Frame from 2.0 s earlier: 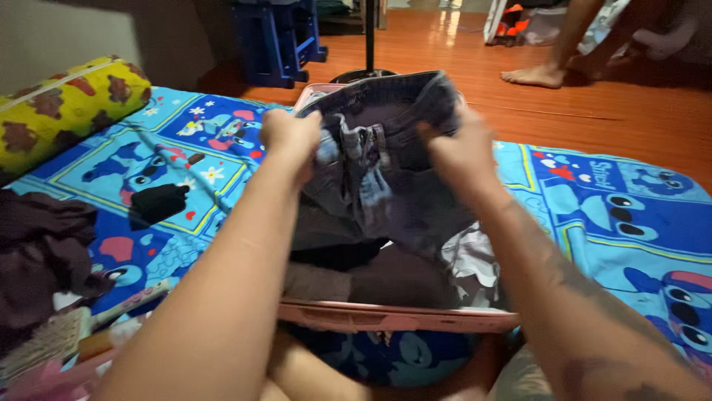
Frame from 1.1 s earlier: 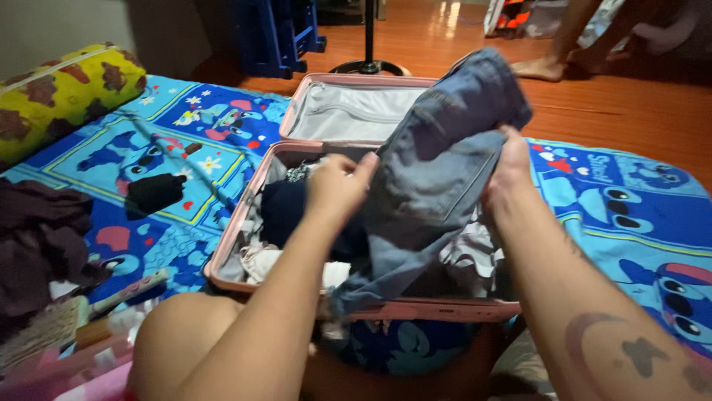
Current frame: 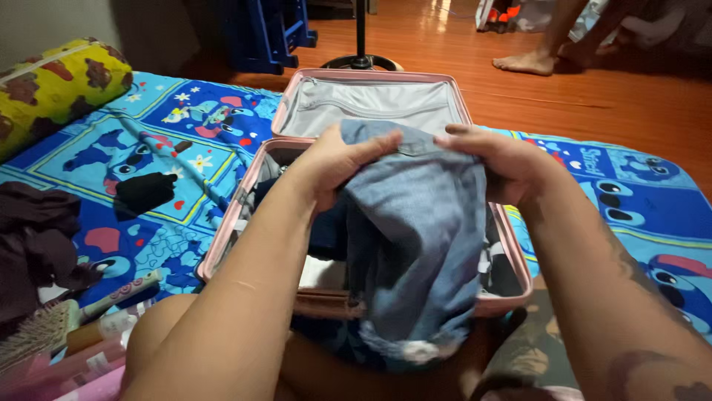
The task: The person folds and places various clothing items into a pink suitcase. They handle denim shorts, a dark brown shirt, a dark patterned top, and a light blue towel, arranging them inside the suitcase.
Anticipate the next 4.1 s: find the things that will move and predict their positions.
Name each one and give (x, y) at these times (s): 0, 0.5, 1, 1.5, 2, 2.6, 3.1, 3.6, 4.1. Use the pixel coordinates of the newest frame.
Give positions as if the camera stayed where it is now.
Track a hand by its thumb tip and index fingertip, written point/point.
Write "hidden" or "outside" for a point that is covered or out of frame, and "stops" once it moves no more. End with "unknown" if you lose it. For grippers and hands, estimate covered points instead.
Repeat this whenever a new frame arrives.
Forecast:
blue ripped denim shorts: (414, 223) (432, 178) (429, 213) (416, 219) (424, 197) (421, 209) (362, 258) (337, 242) (371, 219)
left hand: (399, 141)/(394, 140) (420, 131)/(375, 78) (421, 200)/(379, 143) (346, 150)/(362, 168) (345, 201)/(355, 216) (373, 170)/(397, 191) (318, 242)/(303, 221) (410, 216)/(402, 205) (276, 149)/(297, 154)
right hand: (446, 141)/(437, 139) (430, 176)/(442, 86) (424, 193)/(435, 158) (421, 203)/(413, 169) (434, 182)/(438, 152) (427, 188)/(420, 141) (389, 209)/(408, 177) (427, 224)/(412, 267) (481, 182)/(471, 184)

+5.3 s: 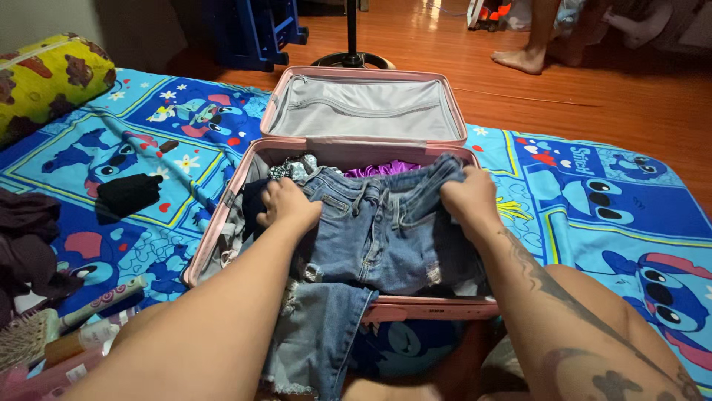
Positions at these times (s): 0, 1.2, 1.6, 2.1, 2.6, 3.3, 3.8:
blue ripped denim shorts: (373, 245) (371, 195) (376, 232) (382, 190) (401, 206) (434, 175) (424, 176)
left hand: (319, 204)/(289, 189) (205, 85)/(225, 115) (220, 86)/(264, 103) (284, 56)/(324, 76) (382, 156)/(366, 144) (402, 143)/(368, 136) (379, 166)/(377, 163)
right hand: (448, 187)/(451, 186) (552, 76)/(527, 100) (482, 106)/(452, 111) (393, 74)/(391, 101) (447, 111)/(445, 137) (460, 65)/(442, 72) (468, 40)/(462, 69)

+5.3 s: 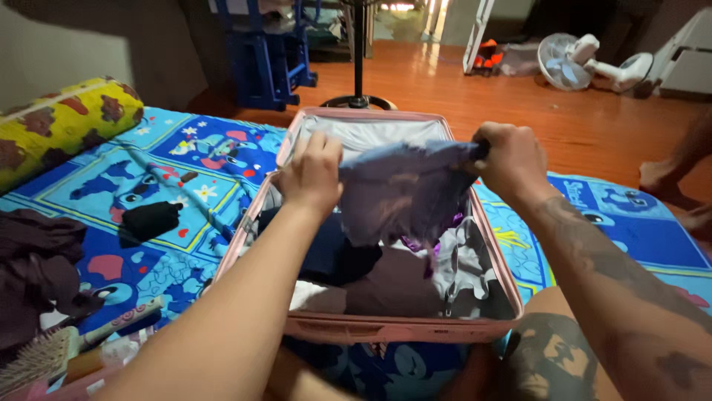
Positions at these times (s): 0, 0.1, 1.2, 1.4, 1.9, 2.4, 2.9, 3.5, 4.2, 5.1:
blue ripped denim shorts: (403, 189) (412, 169) (418, 249) (423, 247) (426, 251) (414, 253) (421, 254) (394, 261) (398, 250) (395, 256)
left hand: (339, 177)/(337, 157) (343, 154)/(345, 137) (389, 298)/(385, 265) (403, 273)/(390, 254) (398, 252)/(379, 240) (397, 272)/(408, 241) (398, 275)/(397, 244) (407, 254)/(416, 259) (403, 241)/(422, 246) (390, 234)/(400, 232)
right hand: (467, 160)/(480, 142) (478, 148)/(489, 136) (420, 290)/(418, 278) (416, 278)/(423, 269) (399, 307)/(396, 250) (407, 267)/(405, 251) (403, 279)/(411, 247) (395, 264)/(399, 260) (411, 295)/(416, 233) (435, 297)/(415, 220)

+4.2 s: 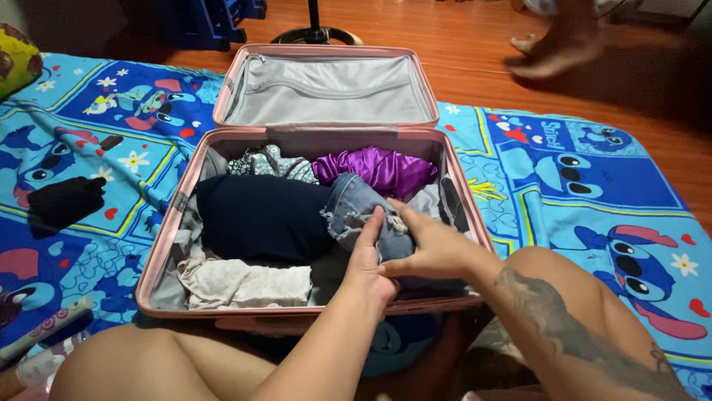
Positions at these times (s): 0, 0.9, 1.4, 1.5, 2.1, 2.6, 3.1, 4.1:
blue ripped denim shorts: (369, 221) (367, 232) (370, 204) (377, 203) (388, 205) (392, 204) (387, 204) (400, 206)
left hand: (375, 210)/(397, 213) (359, 202)/(371, 198) (370, 192)/(369, 208) (376, 192)/(374, 208) (384, 227)/(383, 178) (383, 235)/(377, 179) (372, 236)/(363, 174) (372, 249)/(383, 196)
right hand: (385, 272)/(389, 199) (412, 276)/(387, 185) (414, 205)/(387, 172) (421, 198)/(394, 170) (408, 205)/(402, 169) (383, 234)/(383, 175) (388, 241)/(388, 180) (396, 255)/(396, 186)

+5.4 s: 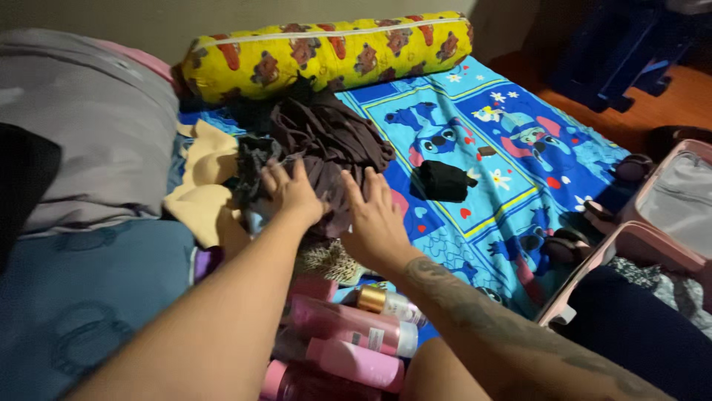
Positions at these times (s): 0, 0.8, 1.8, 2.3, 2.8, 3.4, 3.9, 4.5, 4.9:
dark brown shirt: (325, 150) (416, 295) (624, 375) outside outside outside outside outside outside
left hand: (327, 206)/(298, 167) (557, 400)/(546, 400) outside/(603, 367) (608, 309)/(633, 320) outside (703, 288)/outside outside (448, 345)/(441, 309) (584, 287)/(576, 272)
right hand: (349, 235)/(348, 171) (458, 276)/(446, 263) outside outside outside outside unknown

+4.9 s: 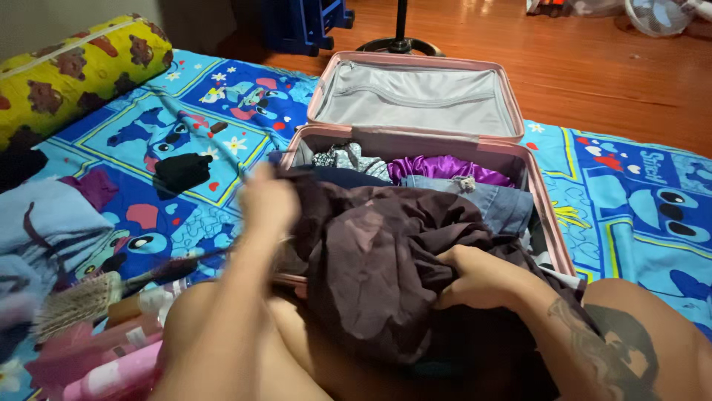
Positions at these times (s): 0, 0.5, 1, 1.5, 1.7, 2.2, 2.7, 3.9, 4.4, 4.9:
dark brown shirt: (395, 262) (499, 225) (486, 228) (462, 223) (446, 226) (443, 193) (427, 111) (407, 221) (417, 219) (412, 242)
left hand: (277, 182)/(273, 176) (473, 78)/(487, 82) (423, 181)/(405, 199) (415, 174)/(417, 182) (373, 184)/(374, 181) (312, 90)/(339, 109) outside (294, 154)/(319, 166) (306, 182)/(322, 152) (330, 146)/(353, 128)
right hand: (437, 306)/(429, 283) (520, 180)/(501, 169) (516, 187)/(504, 178) (483, 164)/(466, 152) (487, 189)/(471, 190) (620, 86)/(601, 93) (627, 1)/(618, 3) (535, 156)/(547, 131) (564, 166)/(556, 132) (510, 122)/(487, 114)

